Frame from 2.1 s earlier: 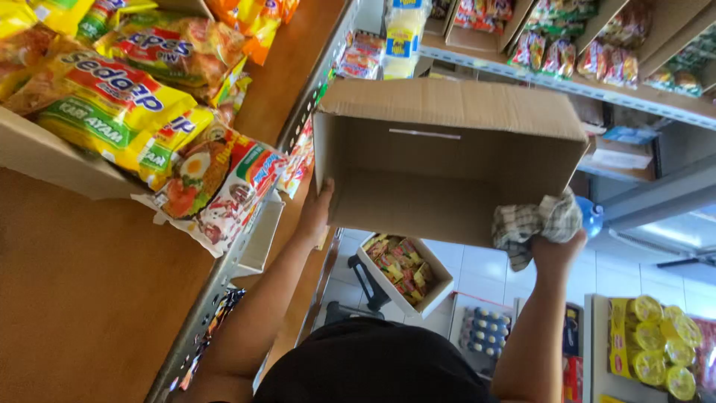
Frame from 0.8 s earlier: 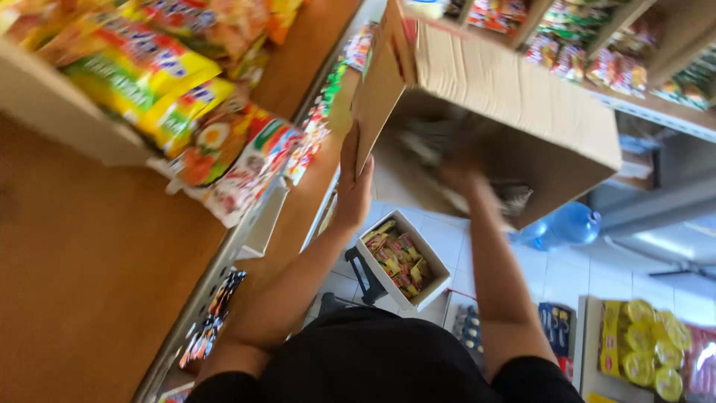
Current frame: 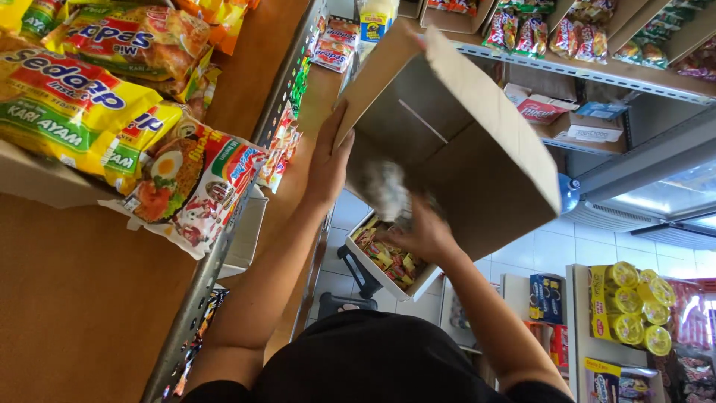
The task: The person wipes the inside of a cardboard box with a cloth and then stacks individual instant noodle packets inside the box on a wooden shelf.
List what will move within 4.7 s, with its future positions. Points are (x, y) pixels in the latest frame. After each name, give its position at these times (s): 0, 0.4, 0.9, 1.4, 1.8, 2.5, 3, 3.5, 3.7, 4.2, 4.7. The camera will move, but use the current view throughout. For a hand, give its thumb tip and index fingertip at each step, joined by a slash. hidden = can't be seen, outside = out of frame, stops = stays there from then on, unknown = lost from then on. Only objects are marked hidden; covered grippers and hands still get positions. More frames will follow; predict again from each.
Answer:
cardboard box: (445, 140) (464, 103) (418, 116) (446, 107) (516, 125) (484, 78) (512, 81) (519, 79) (490, 59) (430, 130) (409, 158)
checkered cloth: (386, 190) (427, 184) (380, 159) (376, 175) (382, 150) (394, 105) (424, 114) (377, 121) (365, 196) (383, 249) (427, 159)
left hand: (350, 132)/(342, 102) (401, 157)/(362, 120) (351, 171)/(341, 132) (356, 172)/(348, 134) (386, 197)/(397, 149) (370, 167)/(364, 119) (381, 171)/(372, 126) (364, 160)/(351, 121) (360, 136)/(359, 100) (372, 141)/(393, 105) (376, 147)/(401, 122)
right hand: (384, 231)/(407, 195) (412, 212)/(419, 201) (404, 167)/(406, 138) (417, 147)/(430, 122) (459, 91)/(463, 82) (395, 101)/(396, 114) (377, 116)/(384, 117) (372, 139)/(379, 122) (386, 189)/(387, 170) (401, 211)/(391, 202) (432, 189)/(432, 181)

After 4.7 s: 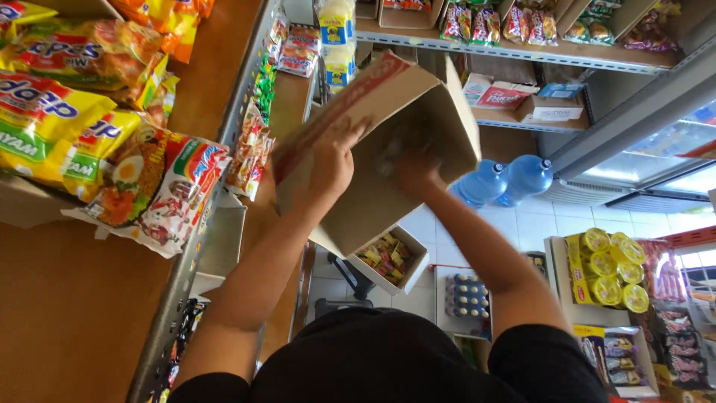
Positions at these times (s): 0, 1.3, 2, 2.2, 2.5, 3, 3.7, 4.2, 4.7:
cardboard box: (378, 151) (380, 145) (362, 161) (351, 147) (373, 141) (388, 193) (380, 172) (337, 177) (406, 187)
checkered cloth: (401, 151) (426, 222) (437, 161) (422, 145) (433, 159) (446, 144) (494, 168) (432, 175) (358, 225)
left hand: (345, 143)/(367, 117) (363, 164)/(369, 154) (372, 255)/(383, 230) (366, 242)/(380, 223) (382, 240)/(396, 217) (370, 204)/(374, 202) (396, 244)/(403, 235) (397, 236)/(404, 197) (348, 203)/(362, 182)
right hand: (408, 180)/(408, 173) (424, 247)/(430, 232) (439, 136)/(448, 109) (386, 196)/(431, 139) (404, 196)/(423, 160) (431, 170)/(450, 141) (479, 186)/(487, 169) (402, 218)/(414, 183) (367, 262)/(349, 245)

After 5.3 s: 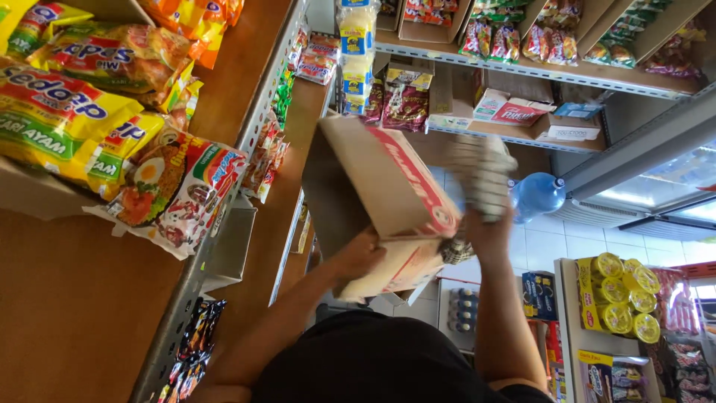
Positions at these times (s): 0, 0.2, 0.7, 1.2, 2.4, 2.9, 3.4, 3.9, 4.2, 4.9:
cardboard box: (380, 201) (375, 183) (361, 184) (380, 169) (366, 227) (360, 187) (363, 203) (383, 221) (352, 196) (365, 170)
checkered cloth: (481, 179) (386, 181) (404, 199) (438, 194) (428, 172) (373, 173) (406, 238) (397, 172) (457, 176) (435, 236)
left hand: (387, 256)/(402, 235) (405, 277)/(415, 259) (341, 174)/(350, 157) (343, 188)/(362, 178) (395, 288)/(400, 282) (387, 278)/(400, 255) (327, 175)/(342, 165) (389, 244)/(389, 252) (410, 211)/(404, 167) (439, 142)/(410, 96)
right hand: (458, 202)/(467, 185) (378, 216)/(396, 164) (410, 237)/(405, 204) (418, 231)/(426, 209) (434, 180)/(443, 159) (393, 206)/(387, 170) (424, 258)/(418, 241) (395, 195)/(400, 161) (459, 172)/(462, 144) (410, 231)/(443, 192)

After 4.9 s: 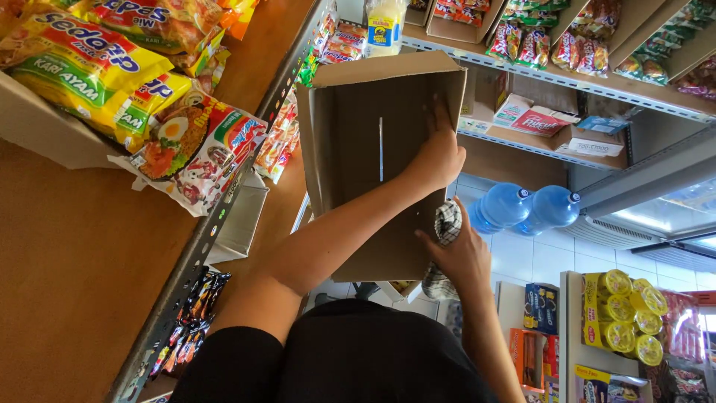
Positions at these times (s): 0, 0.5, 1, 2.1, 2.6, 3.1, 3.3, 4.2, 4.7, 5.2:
cardboard box: (380, 168) (452, 147) (376, 113) (231, 160) (120, 165) (79, 145) (42, 149) outside outside outside
checkered cloth: (444, 241) (503, 241) (464, 244) hidden (272, 262) (234, 268) (234, 273) (28, 285) outside hidden
left hand: (459, 147)/(434, 98) (442, 222)/(460, 164) (390, 308)/(373, 219) (166, 387)/(32, 330) outside/(53, 391) outside/(47, 400) outside outside outside outside
right hand: (420, 233)/(458, 198) (490, 235)/(495, 226) (489, 184)/(498, 166) (358, 151)/(355, 135) (255, 170)/(254, 147) (200, 207)/(194, 191) (199, 225)/(194, 212) (21, 337)/outside unknown

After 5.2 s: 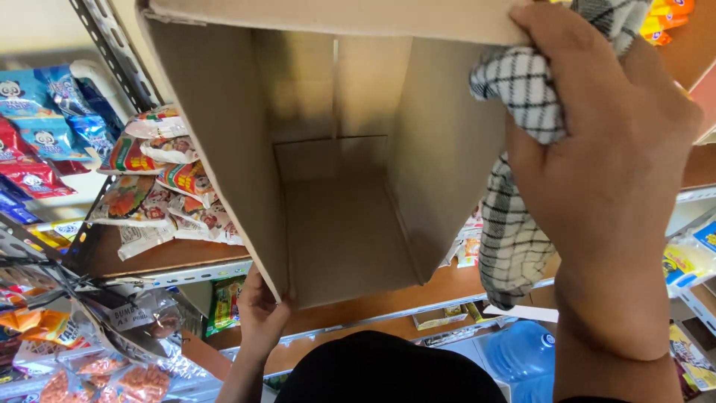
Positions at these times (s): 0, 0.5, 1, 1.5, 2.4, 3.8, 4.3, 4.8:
cardboard box: (336, 146) (353, 152) (360, 171) (367, 162) (340, 180) (355, 161) (367, 170) (377, 174)
checkered cloth: (526, 146) (571, 166) (464, 289) (452, 298) (422, 298) (257, 339) (306, 305) (307, 310)
white and red noodle packet: hidden hidden (510, 233) (510, 233) (510, 233) (504, 236) (522, 243) (362, 213)
left hand: (290, 290)/(275, 254) (291, 287)/(270, 246) (306, 302)/(279, 259) (310, 295)/(282, 250) (297, 264)/(252, 226) (284, 281)/(269, 271) (306, 258)/(285, 239) (319, 254)/(300, 258)
right hand: (541, 126)/(540, 56) (550, 183)/(589, 131) (444, 271)/(452, 243) (436, 274)/(439, 255) (413, 285)/(439, 230) (512, 267)/(521, 207) (541, 261)/(550, 238) (374, 222)/(389, 209)

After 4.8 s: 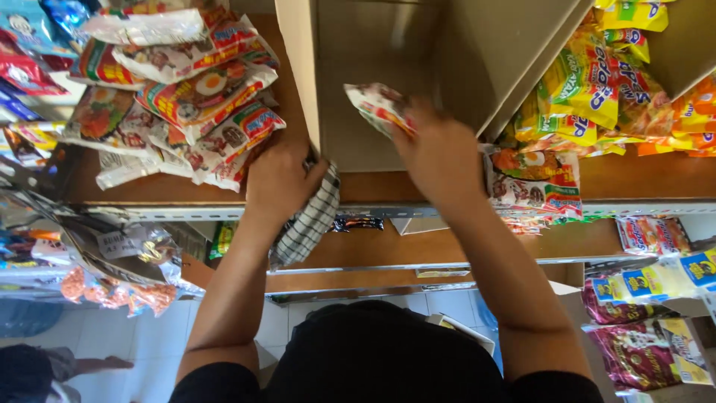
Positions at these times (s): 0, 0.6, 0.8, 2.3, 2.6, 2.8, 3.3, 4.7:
cardboard box: (403, 73) (407, 60) (408, 66) (396, 43) (395, 38) (402, 32) (379, 22) (379, 22)
checkered cloth: (308, 218) (315, 218) (315, 222) (317, 218) (314, 218) (315, 215) (340, 239) (380, 258)
white and red noodle packet: (380, 110) (346, 96) (341, 83) (337, 50) stops
white and red noodle packet: (535, 182) (535, 182) (535, 182) (480, 144) (393, 55) (411, 59) (391, 46) (391, 46)
left hand: (325, 161)/(303, 163) (324, 167)/(303, 131) (323, 165)/(304, 135) (326, 161)/(306, 134) (325, 162)/(305, 127) (324, 158)/(305, 124) (333, 195)/(311, 195) (201, 80)/outside
right hand: (390, 131)/(410, 119) (346, 133)/(346, 89) (332, 104)/(349, 68) (496, 187)/(529, 159) (402, 88)/(400, 69) (397, 91)/(395, 70) (343, 262)/(337, 190) (404, 289)/(393, 274)

